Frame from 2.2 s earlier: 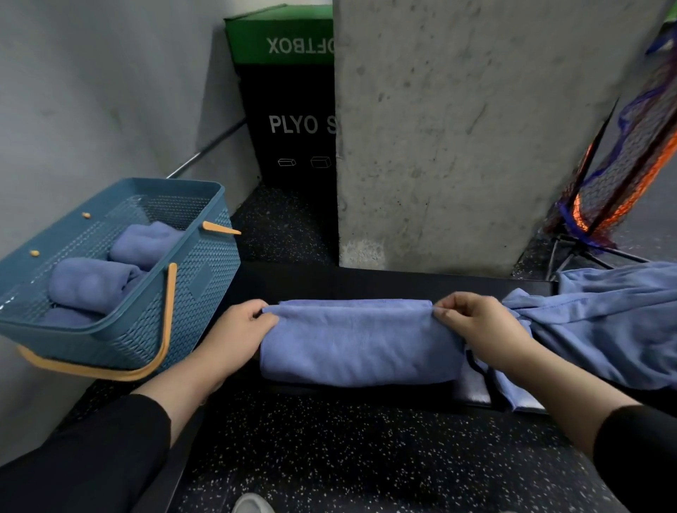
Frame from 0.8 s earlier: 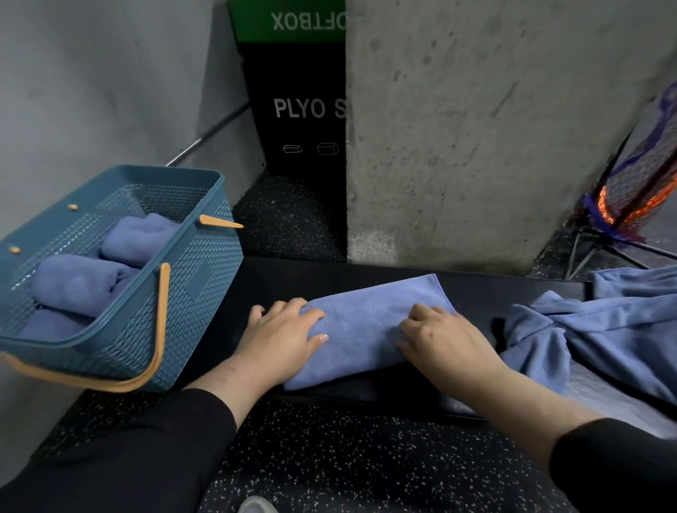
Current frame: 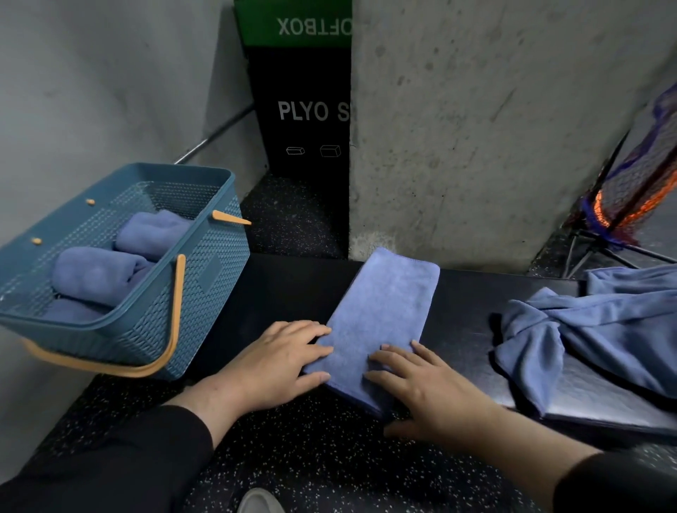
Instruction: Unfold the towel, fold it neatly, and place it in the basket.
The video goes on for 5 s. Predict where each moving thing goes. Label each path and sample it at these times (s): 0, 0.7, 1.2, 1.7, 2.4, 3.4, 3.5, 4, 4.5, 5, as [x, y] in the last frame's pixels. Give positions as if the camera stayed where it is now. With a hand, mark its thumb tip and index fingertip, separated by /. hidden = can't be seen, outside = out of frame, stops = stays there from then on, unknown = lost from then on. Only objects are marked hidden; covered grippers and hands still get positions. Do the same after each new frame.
blue microfiber towel: [379, 323] [383, 355] [381, 339] [381, 341] [385, 340] [381, 338] [383, 342] [378, 329] [276, 268] [56, 201]
left hand: [330, 373]/[337, 344] [348, 355]/[340, 362] [342, 278]/[333, 265] [364, 347]/[363, 307] [365, 367]/[363, 343] [374, 330]/[367, 309] [374, 338]/[365, 313] [366, 312]/[356, 293] [208, 204]/[200, 187] outside
right hand: [386, 436]/[369, 380] [422, 348]/[437, 367] [415, 295]/[423, 293] [408, 356]/[400, 312] [417, 356]/[415, 349] [396, 338]/[396, 303] [396, 346]/[391, 305] [393, 347]/[376, 307] [281, 256]/[268, 247] [77, 180]/[77, 194]

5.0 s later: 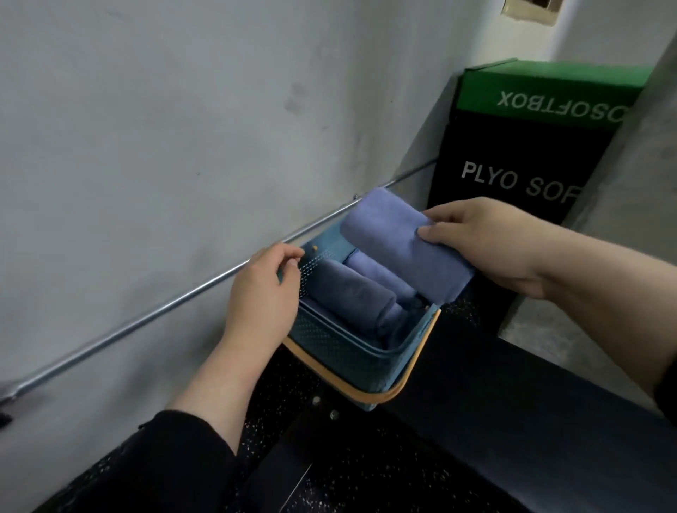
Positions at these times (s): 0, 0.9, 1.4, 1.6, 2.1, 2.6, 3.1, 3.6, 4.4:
blue microfiber towel: [404, 245] [365, 315] stops
left hand: [289, 262]/[302, 256] [356, 258]/[365, 248] outside outside outside outside outside outside outside
right hand: [420, 232]/[409, 241] [428, 242]/[421, 239] outside outside outside outside outside outside outside

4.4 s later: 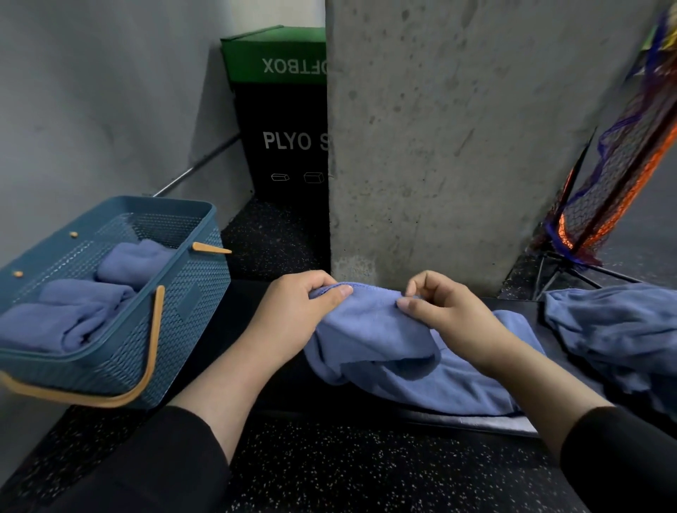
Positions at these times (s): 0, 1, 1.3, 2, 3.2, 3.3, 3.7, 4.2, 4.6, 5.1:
blue microfiber towel: [413, 354] [424, 337] [423, 313] [447, 348] [391, 366] stops
left hand: [346, 287]/[342, 303] [274, 234]/[289, 242] [213, 115]/[227, 165] [230, 113]/[258, 137] [359, 344]/[345, 310] [360, 343]/[349, 316] [364, 363]/[358, 320] [376, 359]/[370, 338] [357, 336]/[353, 335] [395, 371]/[390, 352]
right hand: [396, 301]/[411, 304] [547, 223]/[537, 232] outside outside [445, 349]/[447, 321] [445, 352]/[447, 325] [443, 344]/[455, 318] [453, 359]/[464, 351] [448, 330]/[455, 340] [448, 310]/[445, 302]

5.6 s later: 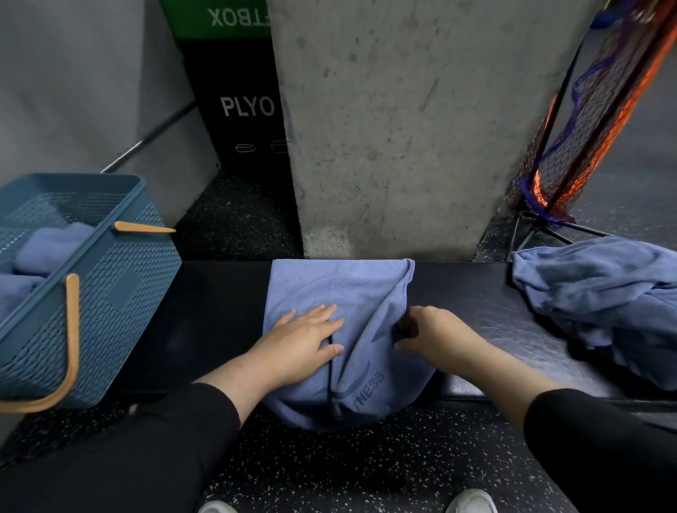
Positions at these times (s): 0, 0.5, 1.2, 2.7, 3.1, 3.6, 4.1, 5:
blue microfiber towel: [349, 341] [354, 340] [354, 332] [344, 325] [345, 329] [345, 355] [348, 337] [359, 357]
left hand: [342, 344]/[345, 313] [313, 356]/[317, 329] [349, 354]/[337, 347] [281, 361]/[257, 374] [259, 355]/[258, 361] [252, 320]/[271, 332] [281, 286]/[267, 305] [270, 298]/[278, 315]
right hand: [399, 346]/[406, 336] [434, 325]/[433, 320] [429, 324]/[421, 324] [432, 372]/[427, 368] [441, 342]/[452, 363] [425, 311]/[433, 331] [410, 285]/[417, 303] [433, 293]/[412, 303]

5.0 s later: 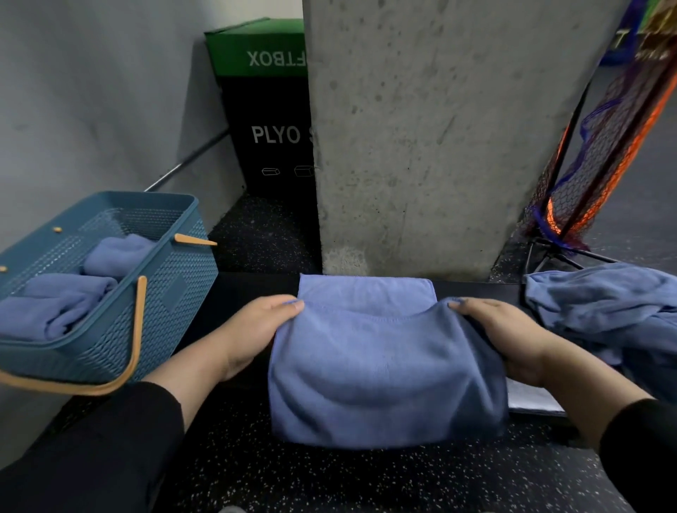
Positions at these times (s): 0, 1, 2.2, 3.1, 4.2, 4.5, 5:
blue microfiber towel: [383, 362] [370, 366] [369, 360] [387, 289] [375, 331] stops
left hand: [306, 304]/[310, 321] [299, 306]/[284, 324] [297, 286]/[300, 291] [199, 166]/[204, 191] [391, 364]/[393, 329] [393, 356]/[392, 323] [395, 357]/[397, 324]
right hand: [451, 306]/[432, 315] [429, 303]/[440, 322] [426, 299]/[432, 295] [557, 198]/[606, 221] [444, 324]/[454, 323] [440, 341]/[454, 349] [439, 346]/[450, 351]

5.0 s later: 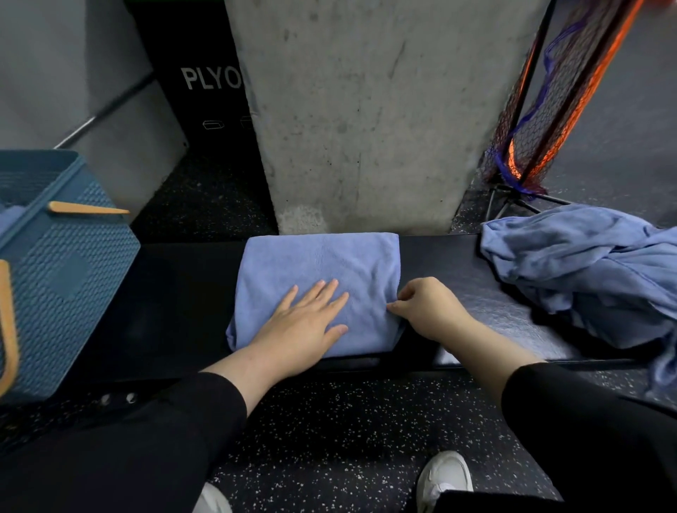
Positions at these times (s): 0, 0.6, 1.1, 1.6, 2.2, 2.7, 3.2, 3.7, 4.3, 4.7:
blue microfiber towel: [319, 293] [319, 292] [325, 296] [325, 291] [322, 290] [320, 295] [316, 292] [319, 351] [320, 343] [310, 332]
left hand: [344, 322]/[346, 286] [343, 323]/[345, 286] [338, 314]/[338, 286] [244, 319]/[243, 317] [238, 313]/[233, 299] [245, 366]/[247, 339] [217, 347]/[232, 344] [200, 326]/[197, 343] [257, 309]/[262, 287] [239, 314]/[230, 319]
right hand: [391, 306]/[402, 310] [379, 299]/[392, 306] [412, 292]/[425, 297] [303, 350]/[290, 318] [310, 357]/[293, 321] [371, 372]/[366, 343] [408, 332]/[397, 332] [397, 300]/[399, 315] [356, 322]/[361, 314] [356, 313]/[349, 292]

